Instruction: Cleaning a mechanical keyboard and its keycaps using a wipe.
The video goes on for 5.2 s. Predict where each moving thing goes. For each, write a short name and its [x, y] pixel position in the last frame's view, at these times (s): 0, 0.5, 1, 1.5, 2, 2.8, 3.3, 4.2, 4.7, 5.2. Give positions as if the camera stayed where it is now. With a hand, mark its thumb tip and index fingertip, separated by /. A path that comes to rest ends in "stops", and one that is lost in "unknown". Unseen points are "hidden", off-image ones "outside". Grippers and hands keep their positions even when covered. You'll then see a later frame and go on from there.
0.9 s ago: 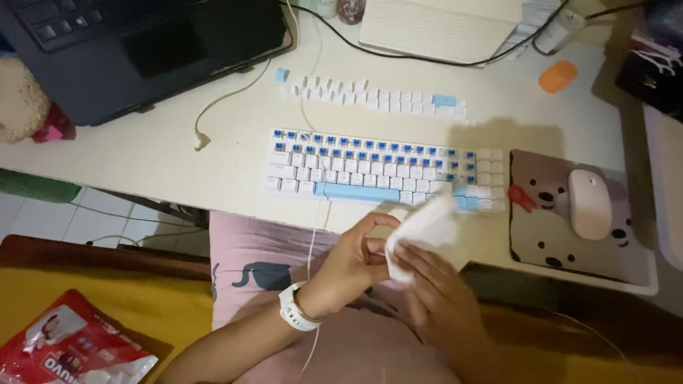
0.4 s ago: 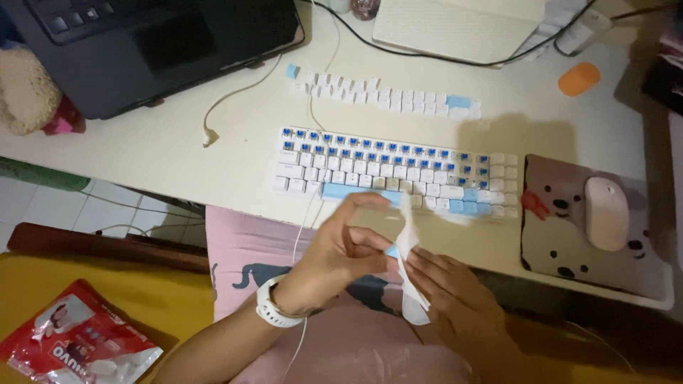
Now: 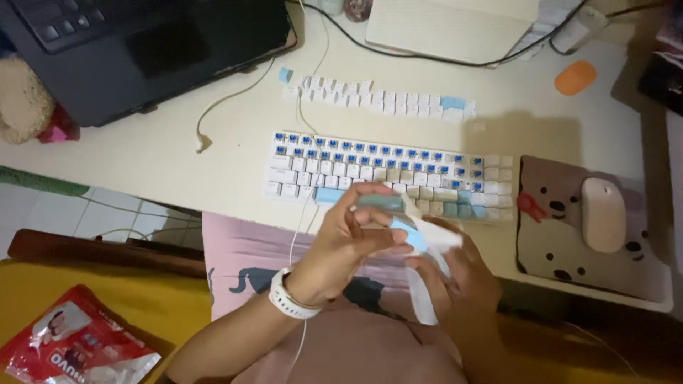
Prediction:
white cleaning wipe: [431, 254] [428, 227] [414, 213] [429, 208] [420, 214] [420, 216] [431, 206] [416, 198] [427, 203] [423, 225]
long light blue keycap: [408, 236] [413, 213] [398, 211] [403, 201] [400, 204] [409, 206] [410, 197] [409, 195] [409, 194] [409, 204]
left hand: [397, 241]/[393, 196] [400, 227]/[408, 191] [384, 199]/[405, 207] [386, 203]/[410, 188] [386, 210]/[408, 190] [393, 224]/[416, 197] [400, 215]/[407, 213] [394, 204]/[415, 183] [395, 198]/[417, 183] [397, 203]/[412, 202]
right hand: [410, 263]/[430, 233] [430, 220]/[433, 207] [400, 230]/[410, 207] [425, 214]/[428, 203] [406, 231]/[413, 211] [421, 242]/[423, 219] [423, 235]/[427, 208] [413, 226]/[413, 195] [421, 217]/[431, 195] [426, 213]/[439, 188]

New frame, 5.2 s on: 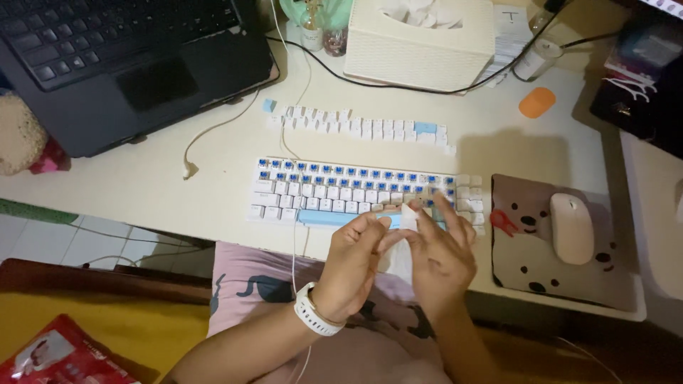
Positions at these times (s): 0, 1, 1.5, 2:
white cleaning wipe: [404, 240] [390, 262] [396, 235] [395, 253]
long light blue keycap: [392, 221] [389, 211] [386, 213] [378, 226]
left hand: [381, 220]/[394, 219] [382, 213]/[390, 188] [378, 216]/[373, 204] [369, 205]/[384, 199]
right hand: [407, 230]/[418, 206] [408, 245]/[407, 234] [400, 244]/[405, 223] [421, 251]/[420, 238]

